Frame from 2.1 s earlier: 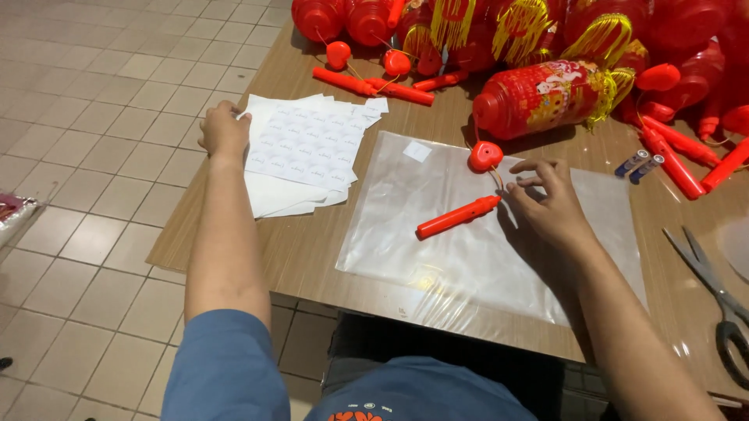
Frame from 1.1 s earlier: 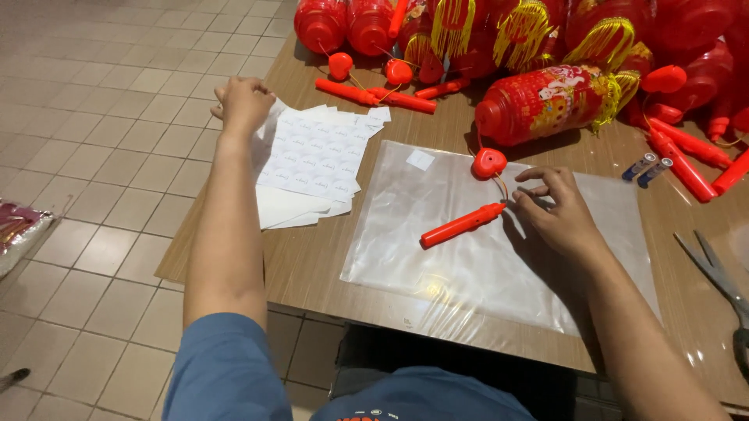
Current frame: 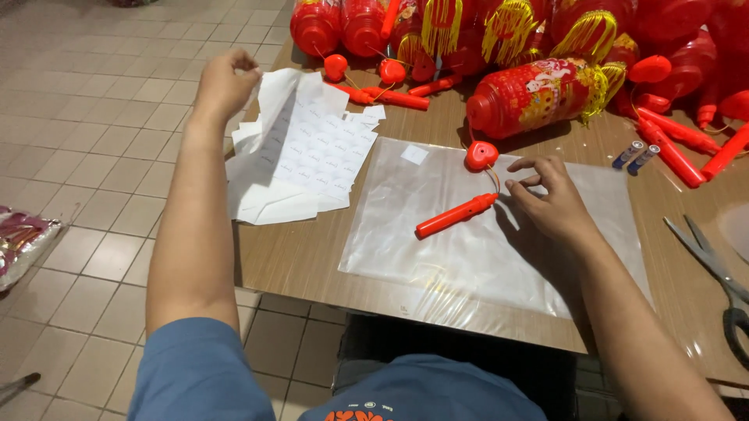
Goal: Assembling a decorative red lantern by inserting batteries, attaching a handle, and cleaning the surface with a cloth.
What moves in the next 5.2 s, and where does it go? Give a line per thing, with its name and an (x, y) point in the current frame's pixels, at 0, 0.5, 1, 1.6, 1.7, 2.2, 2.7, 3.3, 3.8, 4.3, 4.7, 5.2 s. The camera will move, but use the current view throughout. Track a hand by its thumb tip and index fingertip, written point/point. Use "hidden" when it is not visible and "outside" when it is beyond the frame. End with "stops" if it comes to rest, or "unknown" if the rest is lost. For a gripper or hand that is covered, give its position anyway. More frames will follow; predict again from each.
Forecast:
white cleaning tissue: (275, 129) (265, 140) (271, 142) (238, 73) (230, 57) (413, 90) (556, 135) (539, 144) (545, 140) (539, 144) (539, 146) (535, 149)
printed white sticker sheet: (322, 152) (317, 154) (323, 157) (329, 140) (331, 136) (307, 158) (307, 158) (322, 157) (279, 158) (257, 162) (274, 159) (249, 161)
stack of white tissues: (281, 187) (289, 187) (302, 194) (294, 190) (294, 190) (294, 190) (294, 190) (296, 181) (279, 184) (261, 189) stops
left hand: (257, 70)/(259, 70) (241, 117)/(234, 113) (246, 110)/(247, 107) unknown
right hand: (509, 183)/(508, 172) (505, 186)/(509, 170) (504, 184)/(509, 171) (508, 181)/(508, 171) (506, 181)/(509, 168) (559, 169)/(488, 182) (572, 146)/(566, 147) (556, 147)/(555, 142) (557, 144)/(561, 147) (553, 144)/(558, 144) stops

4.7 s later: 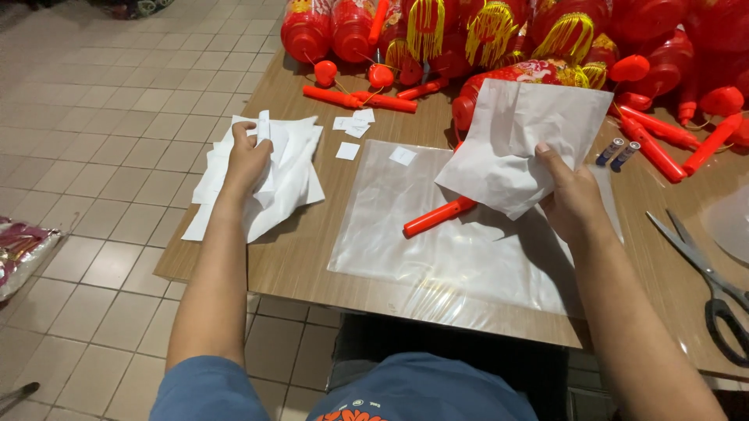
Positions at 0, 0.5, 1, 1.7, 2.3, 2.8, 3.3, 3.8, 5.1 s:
white cleaning tissue: (523, 145) (519, 148) (518, 149) (516, 151) (513, 152) (511, 154) (509, 154) stops
printed white sticker sheet: (267, 164) (243, 167) (241, 167) (241, 167) (270, 172) (254, 161) stops
left hand: (269, 150)/(254, 126) (302, 154)/(301, 141) (319, 149)/(302, 131) (314, 153)/(300, 135) (292, 143)/(288, 142) (303, 143)/(315, 131) (310, 144)/(303, 134) (313, 128)/(313, 122) (370, 112)/(363, 96)
right hand: (534, 142)/(541, 141) (531, 145)/(538, 143) (529, 147)/(536, 145) (528, 149)/(534, 146) (526, 149)/(535, 147) (519, 147)/(535, 149) (518, 149)/(532, 149) stops

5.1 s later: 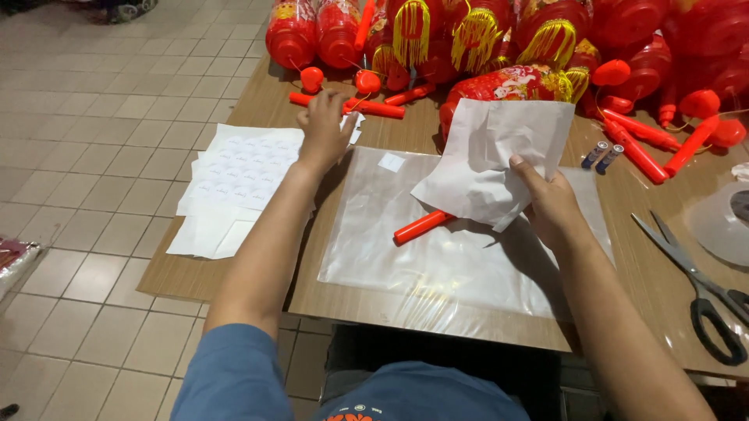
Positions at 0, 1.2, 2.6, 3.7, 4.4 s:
white cleaning tissue: (494, 160) (288, 83) (408, 128) (362, 144) (399, 165)
red lantern with gold tassel: (501, 89) (505, 106) (530, 121) stops
red lantern handle stick: (428, 225) (436, 212) (424, 193) (458, 165) (453, 173)
left hand: (357, 116)/(350, 99) (326, 116)/(305, 96) (384, 145)/(388, 148) (365, 129)/(364, 119) (418, 156)/(413, 148)
right hand: (506, 157)/(516, 155) (462, 218)/(455, 200) (453, 205)/(455, 186) (477, 191)/(483, 170) (466, 195)/(467, 178)

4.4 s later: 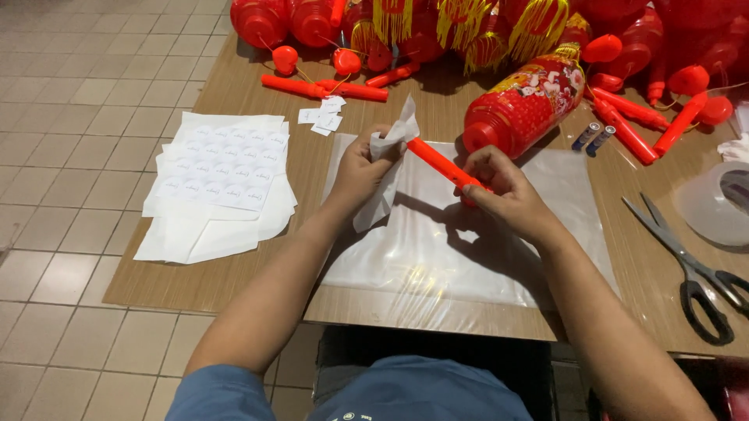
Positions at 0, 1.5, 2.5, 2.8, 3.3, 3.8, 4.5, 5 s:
white cleaning tissue: (386, 158) (432, 179) (431, 183) (429, 184) (376, 154) (431, 173) (424, 190) (436, 194)
red lantern with gold tassel: (527, 103) (494, 88) (501, 103) (499, 103) (499, 101) (501, 104) (486, 107) (483, 104)
red lantern handle stick: (445, 166) (461, 172) (451, 210) (460, 223) (473, 256) (496, 275) stops
left hand: (407, 148)/(401, 139) (444, 205)/(440, 188) (447, 196)/(429, 202) (444, 184)/(428, 199) (330, 117)/(350, 127) (440, 187)/(444, 171) (444, 179)/(439, 174) (432, 194)/(440, 191)
right hand: (459, 190)/(459, 171) (447, 179)/(437, 170) (440, 209)/(433, 209) (438, 216)/(432, 218) (433, 247)/(439, 243) (447, 192)/(449, 168) (441, 203)/(438, 171) (465, 170)/(475, 154)

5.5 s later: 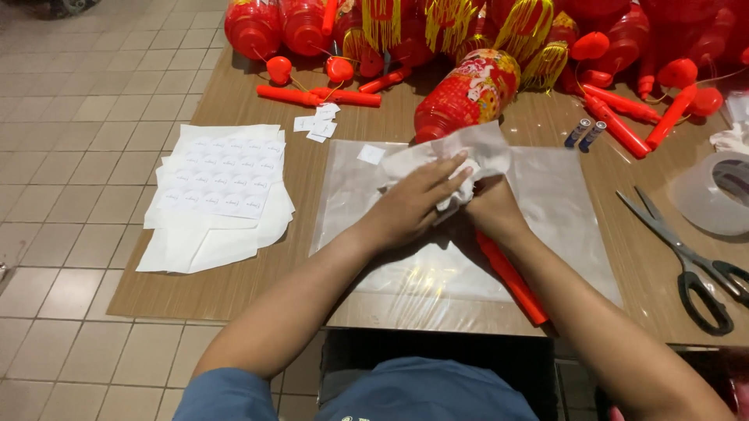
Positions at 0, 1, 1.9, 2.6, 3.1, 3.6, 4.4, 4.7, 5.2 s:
white cleaning tissue: (456, 164) (439, 173) (455, 179) (432, 165) (418, 174) (413, 179) (425, 199) (416, 196) (417, 208)
left hand: (443, 197)/(467, 169) (436, 196)/(434, 171) (445, 211)/(452, 184) (437, 182)/(434, 176) (422, 171)/(426, 170) (415, 170)/(413, 168) (447, 177)/(428, 212) (430, 175)/(416, 201) (432, 173)/(418, 183)
right hand: (450, 190)/(466, 160) (447, 181)/(449, 168) (455, 169)/(443, 171) (456, 173)/(441, 163) (446, 191)/(442, 167) (443, 195)/(448, 172) (442, 207)/(444, 174) (436, 205)/(440, 173) (436, 202)/(440, 169)

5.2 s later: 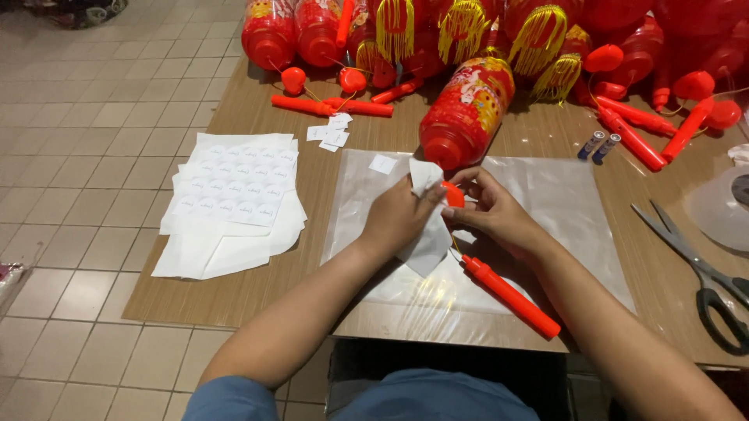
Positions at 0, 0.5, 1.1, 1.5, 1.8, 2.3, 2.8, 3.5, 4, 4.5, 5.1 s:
white cleaning tissue: (428, 216) (396, 182) (421, 170) (337, 112) (419, 155) (431, 168) (435, 168) (404, 153) (416, 158) (416, 162) (402, 160)
red lantern with gold tassel: (468, 112) (469, 128) (468, 140) (438, 154) (437, 177) (435, 188) (435, 186) (431, 186) (435, 186) (435, 189) (427, 191)
red lantern handle stick: (510, 297) (510, 297) (510, 297) (530, 363) (508, 380) stops
left hand: (445, 182)/(430, 192) (395, 146)/(389, 189) (429, 168)/(430, 156) (368, 143)/(367, 125) (448, 194)/(444, 153) (455, 203)/(444, 162) (466, 209)/(458, 173) (440, 186)/(422, 148) (449, 194)/(434, 152) (449, 201)/(429, 154) (443, 192)/(429, 154)
right hand: (447, 211)/(452, 178) (442, 253)/(437, 217) (492, 155)/(505, 147) (476, 167)/(473, 142) (465, 193)/(466, 156) (457, 221)/(472, 155) (447, 233)/(477, 151) (435, 249)/(453, 163) (447, 238)/(466, 157) (438, 240)/(460, 162) (451, 247)/(456, 163)

